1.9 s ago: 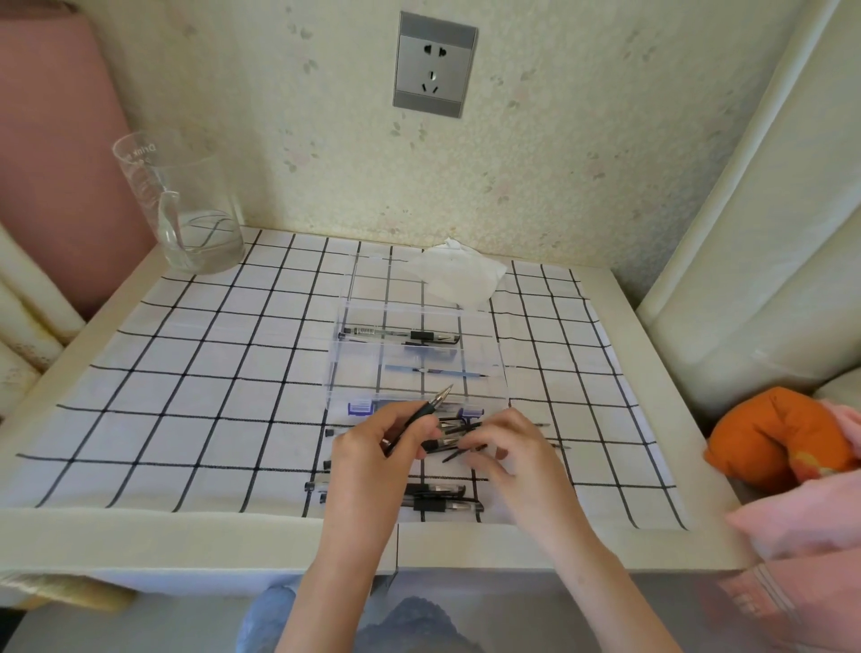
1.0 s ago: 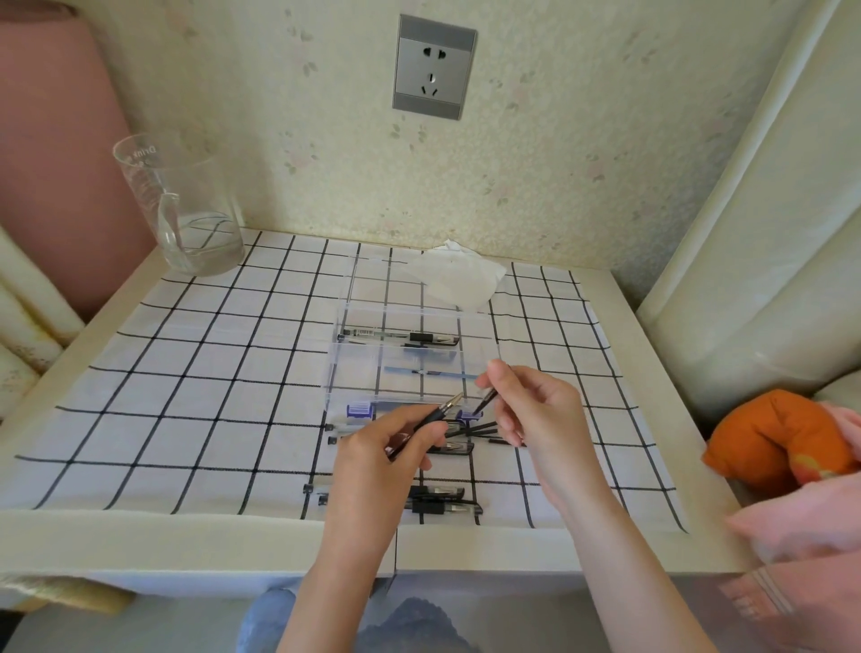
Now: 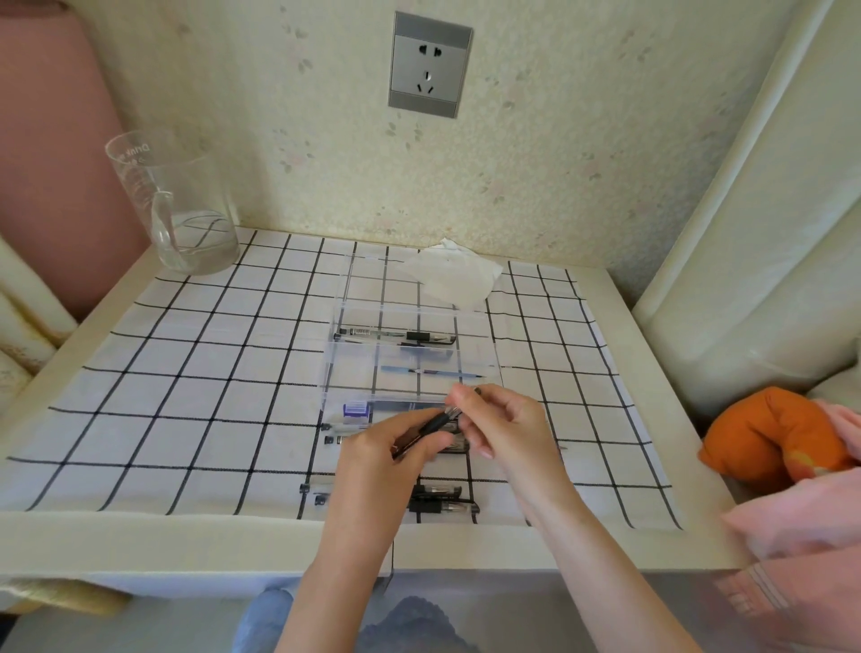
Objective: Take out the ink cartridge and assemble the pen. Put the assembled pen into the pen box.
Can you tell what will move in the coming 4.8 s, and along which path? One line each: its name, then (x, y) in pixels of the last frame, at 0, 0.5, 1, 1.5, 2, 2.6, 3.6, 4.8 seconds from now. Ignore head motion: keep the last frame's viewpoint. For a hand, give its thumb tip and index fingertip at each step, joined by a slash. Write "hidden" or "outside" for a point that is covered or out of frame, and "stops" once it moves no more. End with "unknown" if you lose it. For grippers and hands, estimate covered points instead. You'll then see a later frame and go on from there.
clear gel pen with black grip: (412, 438) (415, 321) (396, 332) stops
clear pen cap with black clip: (455, 413) (453, 307) (442, 341) stops
clear gel pen with black grip: (423, 445) (423, 445) (406, 444) (414, 425) (419, 425) (414, 433) (412, 436) (405, 429)
clear pen cap with black clip: (453, 446) (453, 446) (452, 443) (456, 405) (455, 400) (448, 401) (456, 402) (446, 480)
left hand: (453, 438)/(457, 410) (416, 444)/(421, 417) (407, 465)/(411, 444) (410, 431)/(426, 408) (424, 429)/(443, 404) (438, 418)/(447, 405) (447, 430)/(444, 404) (434, 422)/(432, 420)
right hand: (457, 384)/(446, 406) (461, 293)/(451, 300) (478, 323)/(468, 320) (451, 402)/(448, 436) (446, 402)/(441, 409) (437, 401)/(434, 413) (455, 397)/(447, 398) (447, 396)/(436, 394)

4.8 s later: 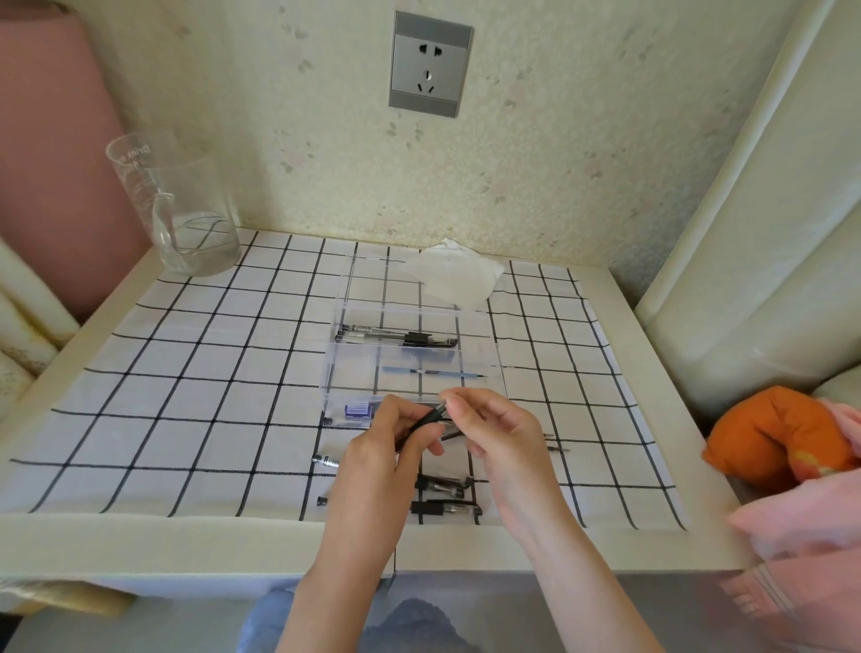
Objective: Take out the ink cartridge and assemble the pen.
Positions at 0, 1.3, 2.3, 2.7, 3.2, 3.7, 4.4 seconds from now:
clear gel pen with black grip: (406, 431) (403, 434) (407, 434) (408, 434) (412, 443) (391, 443) (389, 426)
silver pen nose cone: (445, 407) (440, 406) (475, 462) (476, 465) stops
black ink refill: hidden hidden (446, 407) (449, 407) (461, 417) (504, 397) (486, 446)
left hand: (436, 423)/(434, 421) (437, 422)/(437, 414) (438, 422)/(434, 420) (441, 425)/(434, 423) (446, 435)/(441, 429) (411, 442)/(403, 435) (410, 421)/(403, 414)
right hand: (449, 397)/(438, 395) (447, 400)/(431, 396) (473, 465)/(463, 454) (477, 459)/(465, 439) (478, 396)/(470, 402) (547, 378)/(539, 379) (495, 398)/(495, 377)

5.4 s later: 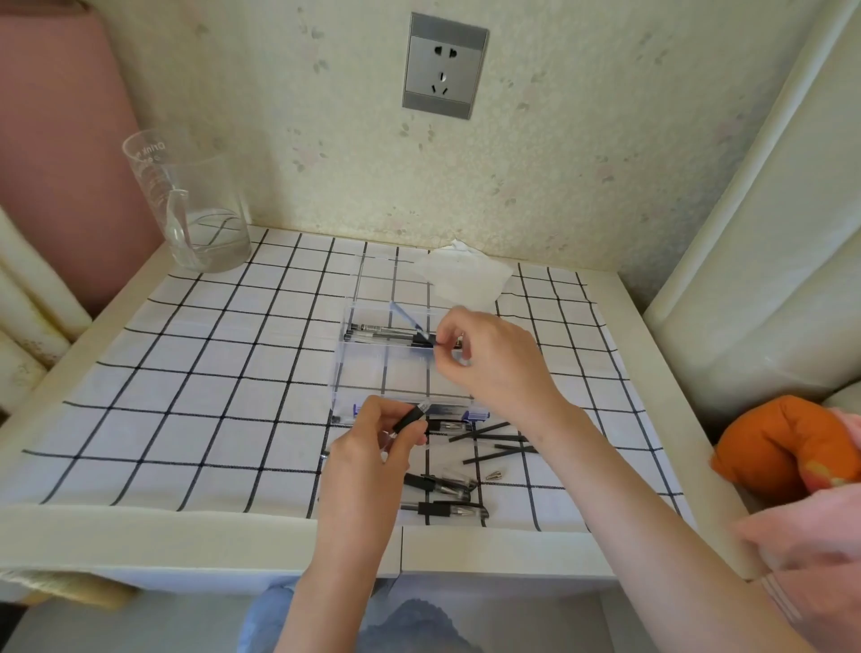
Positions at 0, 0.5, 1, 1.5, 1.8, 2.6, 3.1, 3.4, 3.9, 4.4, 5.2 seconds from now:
silver pen nose cone: (494, 475) (494, 475) (494, 475) (494, 475) (494, 475) (493, 478) (488, 380) (461, 382) (444, 404) (451, 401) (452, 397)
blue ink refill: (421, 330) (464, 375) (483, 364) (487, 366) (456, 377) (440, 397) (444, 397) (445, 397) hidden hidden hidden
left hand: (421, 420)/(416, 414) (424, 420)/(417, 417) (426, 423)/(420, 418) (424, 421)/(421, 417) (427, 420)/(424, 413) (429, 422)/(426, 416) (433, 421)/(432, 418) (433, 420)/(430, 416) (437, 422)/(434, 416) (440, 418)/(436, 414) (444, 415)/(440, 411)
right hand: (439, 346)/(438, 338) (456, 375)/(440, 358) (506, 341)/(479, 358) (511, 342)/(484, 360) (459, 361)/(434, 381) (487, 479)/(486, 479) (481, 386)/(475, 375) (454, 382)/(450, 375) (433, 398)/(437, 408) (449, 392)/(440, 389) (451, 400)/(439, 393)

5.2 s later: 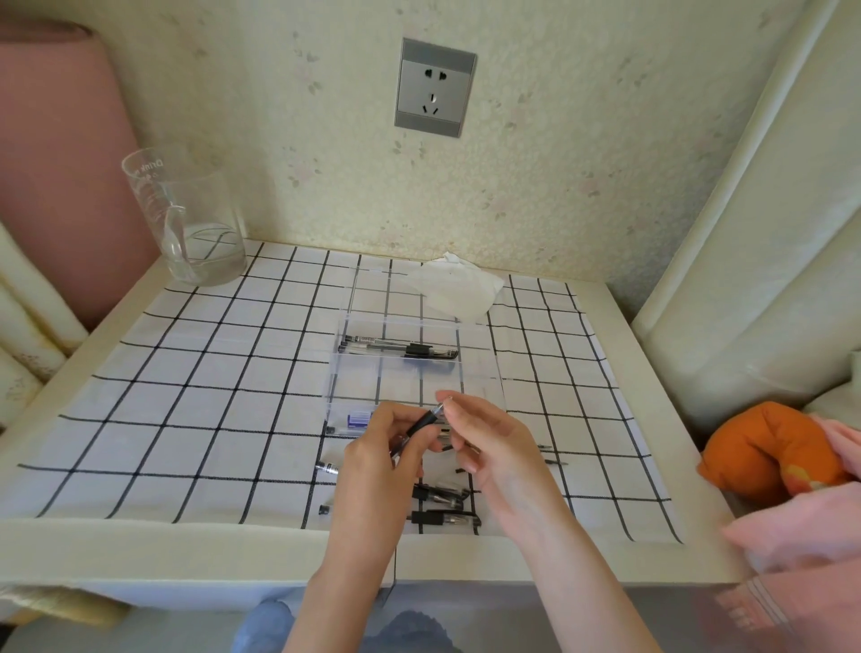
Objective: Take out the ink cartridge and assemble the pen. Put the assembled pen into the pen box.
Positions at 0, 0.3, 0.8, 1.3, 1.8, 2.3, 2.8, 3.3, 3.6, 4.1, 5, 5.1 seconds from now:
clear gel pen with black grip: (410, 432) (413, 431) (416, 431) (414, 438) (408, 421) (409, 421) (413, 425) (414, 432) (418, 432) (452, 324) (403, 344) (403, 344)
clear pen cap with black clip: (449, 491) (449, 491) (449, 491) (449, 491) (452, 492) (455, 463) (468, 389) (448, 410) (447, 414) (502, 319) (447, 348) (447, 348)
clear gel pen with black grip: hidden hidden hidden hidden (426, 433) (426, 433) (426, 433) (426, 433) (426, 433) (426, 433) (406, 443) (407, 444)
left hand: (435, 425)/(432, 420) (437, 426)/(437, 420) (442, 425)/(443, 423) (441, 434)/(441, 431) (422, 419)/(434, 419) (422, 421)/(434, 414) (431, 425)/(442, 413) (432, 434)/(445, 418) (427, 436)/(445, 418) (404, 424)/(401, 398) (390, 469)/(409, 432) (392, 470)/(407, 437)
right hand: (442, 409)/(431, 403) (439, 409)/(428, 401) (439, 410)/(434, 409) (442, 411)/(439, 412) (448, 489)/(449, 482) (466, 465)/(465, 463) (487, 356)/(468, 371) (456, 386)/(439, 394) (455, 391)/(439, 401) (514, 303)/(499, 306) (480, 391)/(461, 382) (481, 405)/(464, 395)

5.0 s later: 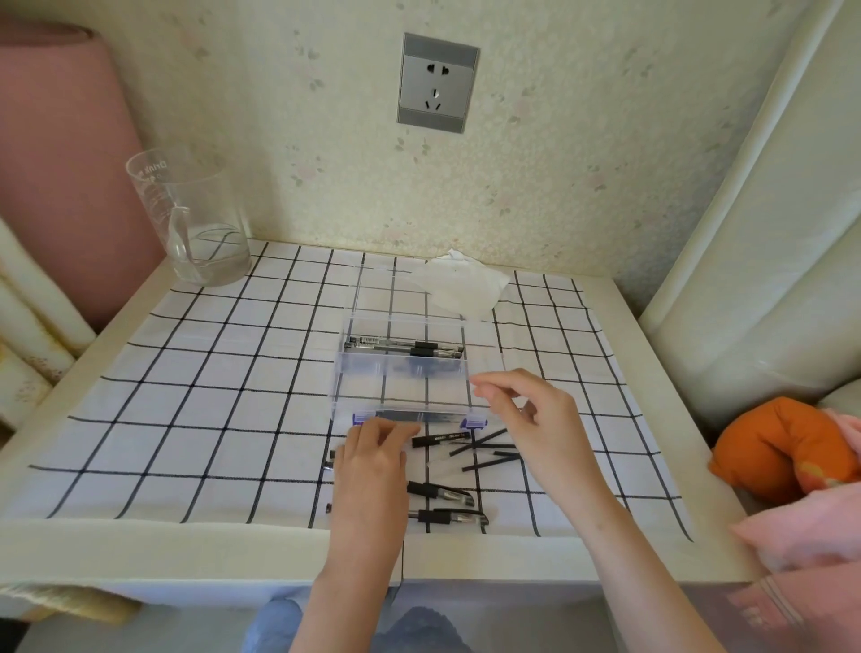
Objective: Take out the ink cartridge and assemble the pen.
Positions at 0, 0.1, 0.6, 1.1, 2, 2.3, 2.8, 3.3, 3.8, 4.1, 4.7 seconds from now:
clear gel pen with black grip: (412, 443) (412, 443) (408, 431) (425, 444) (419, 456) (411, 441) (404, 422) (424, 439) stops
clear pen cap with black clip: (455, 436) (453, 435) (454, 413) (465, 412) (468, 418) (486, 408) (481, 481) stops
silver pen nose cone: hidden hidden hidden hidden hidden (438, 419) (431, 395) (443, 407) (456, 419) stops
left hand: (397, 468)/(415, 431) (399, 468)/(413, 435) (401, 439)/(417, 417) (456, 436)/(471, 419) (457, 436)/(468, 422) (441, 431)/(440, 400) (420, 421)/(426, 407) (449, 437)/(465, 428) (446, 434)/(466, 426) (451, 436)/(466, 422) (452, 440)/(468, 427)
right hand: (486, 389)/(467, 380) (488, 404)/(469, 393) (482, 436)/(472, 428) (452, 419)/(453, 429) (457, 423)/(454, 425) (489, 413)/(484, 408) (481, 493)/(478, 477) (458, 413)/(451, 414) stops

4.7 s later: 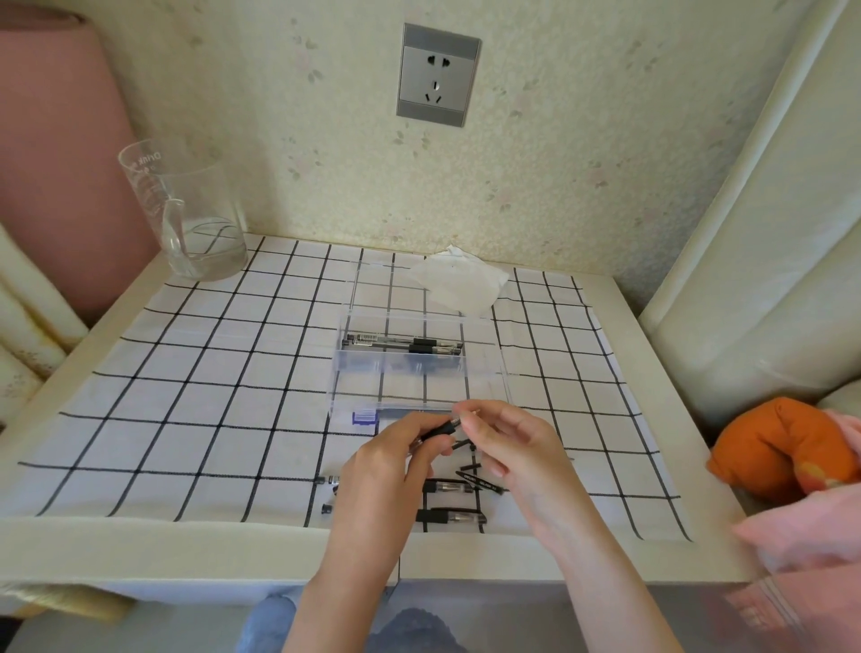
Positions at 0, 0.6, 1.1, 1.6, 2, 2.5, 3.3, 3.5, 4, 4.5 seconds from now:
clear gel pen with black grip: (421, 436) (421, 438) (420, 439) (424, 441) (422, 438) (423, 439) (424, 441) (409, 433) (399, 426) (424, 443)
silver pen nose cone: (457, 421) (459, 420) (516, 400) (512, 426) (509, 446) (505, 470) stops
black ink refill: hidden hidden (484, 412) (480, 418) (462, 422) (460, 424) (468, 424) (536, 388) (489, 424) (490, 429)
left hand: (450, 439)/(466, 426) (451, 439)/(464, 429) (444, 442)/(455, 426) (450, 441)/(459, 424) (446, 438)/(455, 424) (446, 442)/(455, 425) (450, 444)/(458, 429) (430, 434)/(436, 421) (417, 423)/(425, 413) (450, 441)/(459, 428)
right hand: (461, 414)/(450, 410) (465, 413)/(458, 410) (526, 400)/(515, 396) (469, 433)/(462, 430) (500, 477)/(493, 472) (508, 475)/(506, 460) (484, 418)/(473, 417) (553, 379)/(544, 386) (505, 428)/(499, 423) (476, 374)/(465, 366)

